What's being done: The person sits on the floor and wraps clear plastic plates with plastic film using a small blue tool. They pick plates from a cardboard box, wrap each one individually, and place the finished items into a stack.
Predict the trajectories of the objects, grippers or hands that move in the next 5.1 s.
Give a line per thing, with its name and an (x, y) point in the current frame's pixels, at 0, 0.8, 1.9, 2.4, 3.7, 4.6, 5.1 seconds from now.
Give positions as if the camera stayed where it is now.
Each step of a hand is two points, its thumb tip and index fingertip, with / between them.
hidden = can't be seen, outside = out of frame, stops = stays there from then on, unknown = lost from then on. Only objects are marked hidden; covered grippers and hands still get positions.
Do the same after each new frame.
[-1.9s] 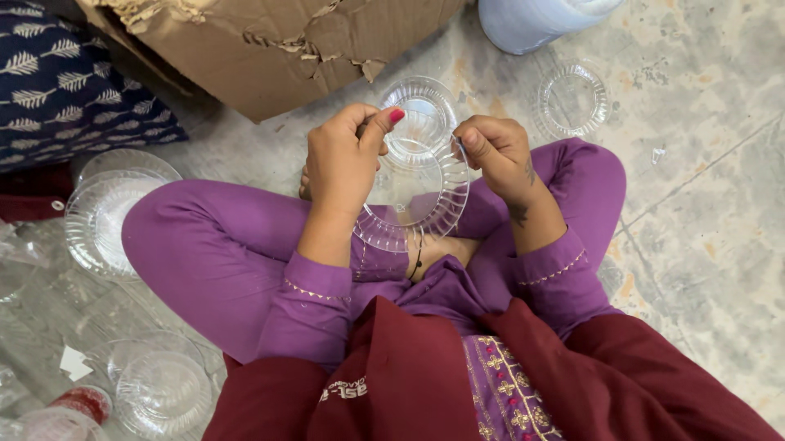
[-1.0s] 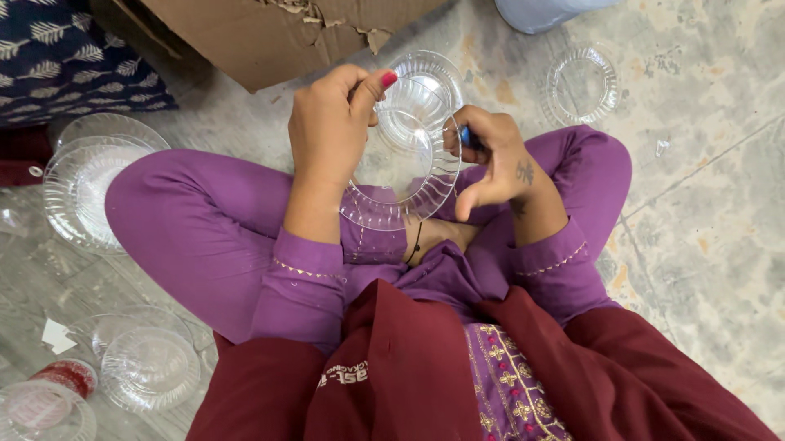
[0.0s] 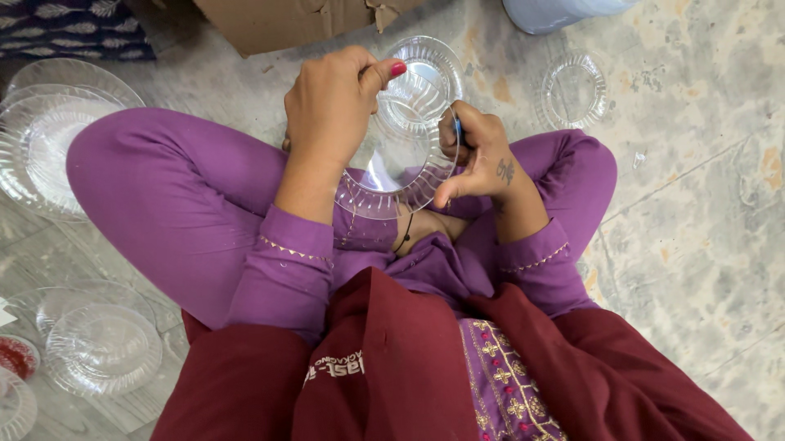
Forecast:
clear ribbed plastic plate: (392, 153) (377, 135) (374, 110) (375, 108) (375, 70) (445, 79) (446, 107)
small blue cutter tool: (456, 126) (450, 130) (445, 129) (444, 128) (430, 116) (482, 91) (510, 64)
left hand: (402, 61)/(377, 84) (375, 46)/(353, 72) (352, 28)/(332, 54) (348, 26)/(330, 54) (326, 24)/(329, 37) (432, 92)/(435, 70) (418, 69)/(411, 50)
right hand: (443, 204)/(455, 143) (433, 171)/(449, 141) (408, 188)/(441, 132) (408, 183)/(442, 130) (410, 127)/(419, 112) (464, 85)/(475, 69) (505, 70)/(513, 49)

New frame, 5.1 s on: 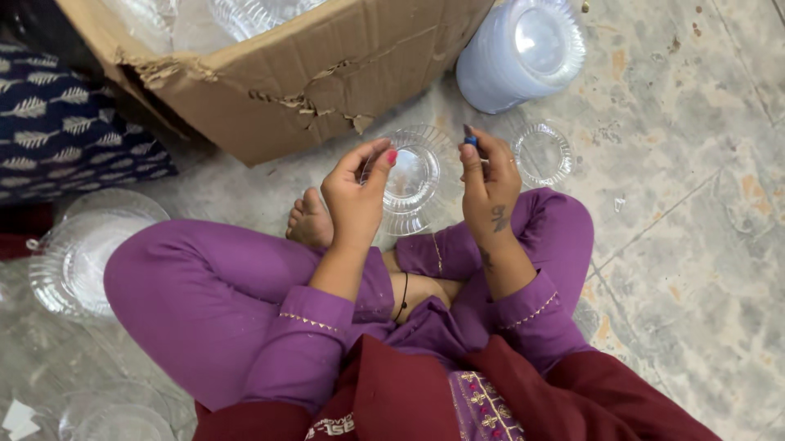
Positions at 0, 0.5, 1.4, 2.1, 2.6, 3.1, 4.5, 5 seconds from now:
clear ribbed plastic plate: (423, 181) (428, 172) (535, 47) stops
clear ribbed plastic plate: (404, 172) (404, 172) (404, 172) (404, 172) (396, 178) (383, 194) (387, 186) (404, 165)
small blue cutter tool: (470, 141) (452, 187) (525, 152) (449, 151) (420, 163) (397, 196) (398, 168) (439, 137)
left hand: (392, 154)/(384, 139) (403, 165)/(399, 151) (378, 154)/(387, 153) (390, 161)/(346, 157) (392, 156)/(351, 150) (382, 163)/(334, 163) (373, 144)/(335, 148) (372, 146)/(365, 148)
right hand: (466, 146)/(470, 129) (431, 170)/(446, 153) (549, 113)/(540, 116) (425, 140)/(437, 152) (400, 159)/(428, 136) (375, 199)/(407, 157) (382, 170)/(401, 152) (413, 144)/(430, 126)

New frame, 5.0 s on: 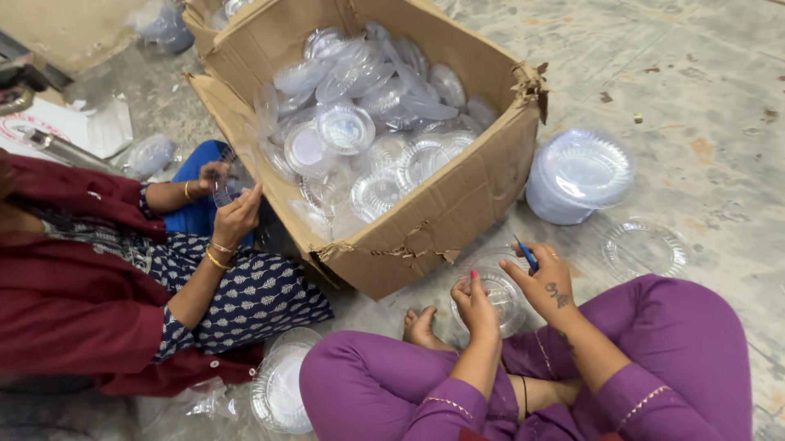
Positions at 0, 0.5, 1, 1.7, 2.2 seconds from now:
left hand: (474, 273)/(469, 276) (497, 286)/(484, 286) (504, 285)/(485, 285) stops

